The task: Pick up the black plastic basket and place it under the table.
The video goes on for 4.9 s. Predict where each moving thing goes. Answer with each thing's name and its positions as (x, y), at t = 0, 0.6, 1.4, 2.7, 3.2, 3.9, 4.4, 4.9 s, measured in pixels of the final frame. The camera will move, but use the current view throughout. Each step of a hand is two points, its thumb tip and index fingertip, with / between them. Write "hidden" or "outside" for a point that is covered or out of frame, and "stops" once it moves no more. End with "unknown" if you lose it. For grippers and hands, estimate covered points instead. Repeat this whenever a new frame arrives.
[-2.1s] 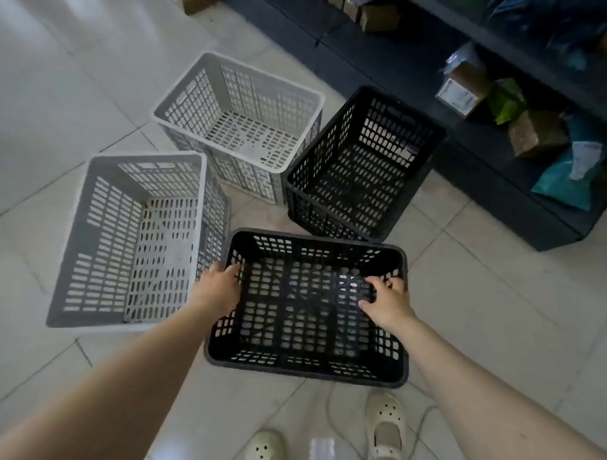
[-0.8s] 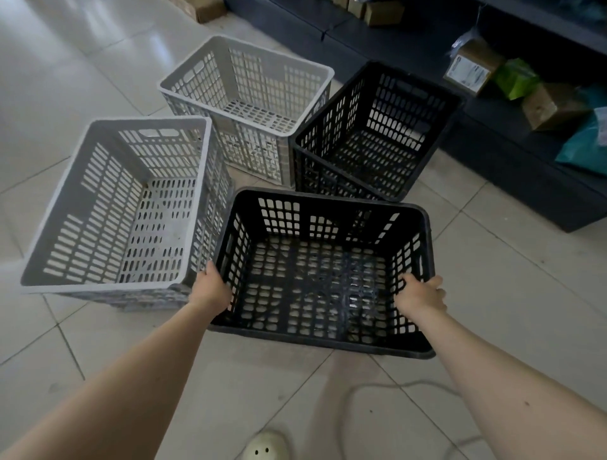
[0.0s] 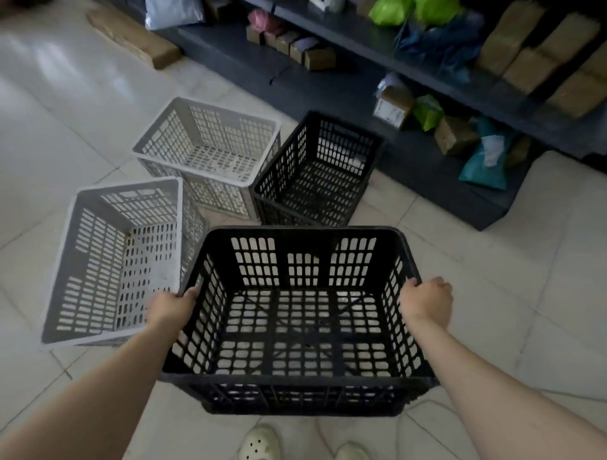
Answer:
black plastic basket: (302, 321) hidden hidden outside outside outside outside outside

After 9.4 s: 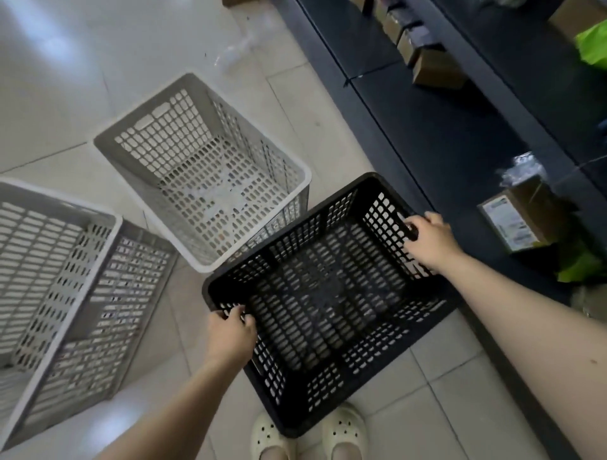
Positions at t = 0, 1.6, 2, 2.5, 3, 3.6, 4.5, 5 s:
black plastic basket: (327, 299) outside hidden hidden hidden hidden hidden hidden
left hand: (245, 312)/(244, 308) outside unknown
right hand: (406, 241)/(406, 222) outside unknown

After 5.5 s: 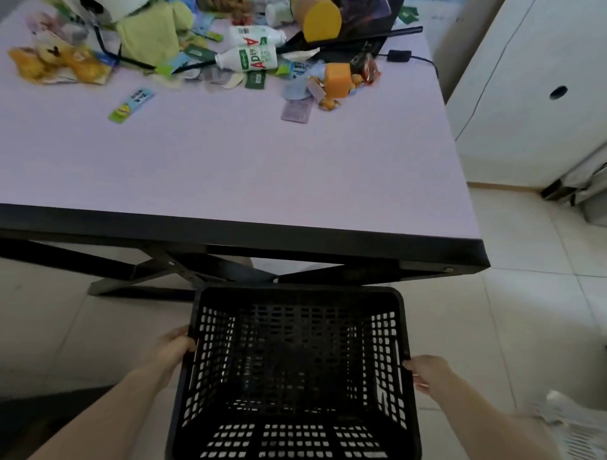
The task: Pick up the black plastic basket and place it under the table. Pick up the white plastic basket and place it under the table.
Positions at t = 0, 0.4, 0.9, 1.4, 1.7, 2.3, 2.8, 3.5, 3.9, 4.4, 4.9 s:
black plastic basket: (296, 375) (296, 370) (294, 371) outside outside hidden hidden hidden hidden hidden hidden
left hand: (189, 354)/(203, 337) (208, 338)/(215, 323) (207, 345)/(212, 333) (136, 270)/(152, 265) unknown
right hand: (405, 372)/(408, 372) (401, 369)/(403, 368) (388, 364)/(395, 354) (255, 280)/(264, 256) unknown

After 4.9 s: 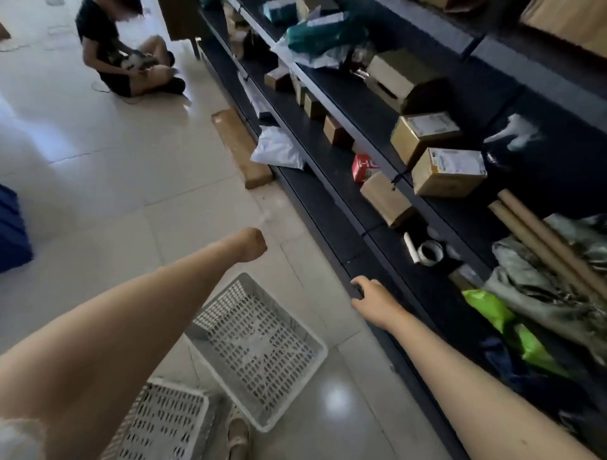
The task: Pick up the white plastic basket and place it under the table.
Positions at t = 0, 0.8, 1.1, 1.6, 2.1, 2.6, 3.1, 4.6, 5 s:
white plastic basket: (256, 349) (257, 341) (258, 340) (264, 333) (261, 334) (275, 322) (279, 270) hidden hidden
left hand: (262, 245)/(259, 242) (221, 299)/(216, 293) (210, 309)/(211, 299) (213, 303)/(216, 303) (211, 302)/(218, 301) (210, 270)/(206, 281) (152, 158)/(153, 176) unknown
right hand: (354, 299)/(351, 281) (311, 360)/(322, 366) (311, 366)/(319, 368) (320, 351)/(325, 352) (322, 343)/(327, 342) (355, 320)/(355, 318) (489, 264)/(493, 279) unknown

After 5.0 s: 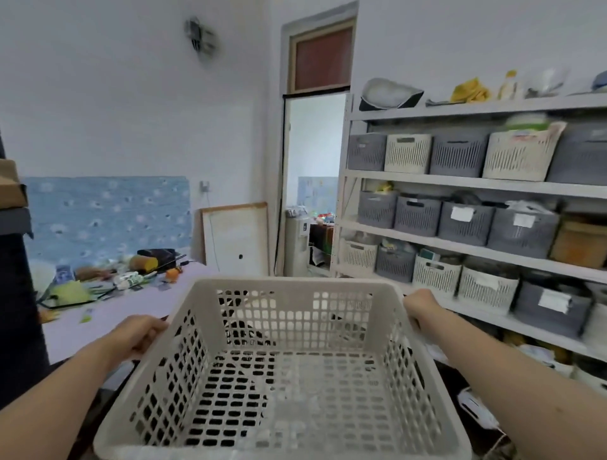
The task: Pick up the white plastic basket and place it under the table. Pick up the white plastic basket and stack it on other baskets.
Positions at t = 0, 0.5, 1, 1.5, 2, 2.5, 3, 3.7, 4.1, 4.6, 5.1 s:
white plastic basket: (289, 375) (277, 306) (237, 302) (227, 305) (229, 308) (230, 310) (234, 303) hidden hidden hidden hidden
left hand: (163, 330)/(153, 336) (189, 296)/(185, 300) (167, 305)/(168, 313) (174, 321)/(179, 328) (175, 335)/(178, 336) (179, 327)/(180, 329) (194, 315)/(190, 317) (228, 427)/(201, 438) outside unknown
right hand: (410, 307)/(408, 307) (339, 258)/(337, 258) (284, 265)/(281, 264) (263, 277)/(260, 274) (253, 279)/(253, 279) (254, 280)/(253, 284) (230, 282)/(226, 279) (219, 415)/(198, 435) outside unknown

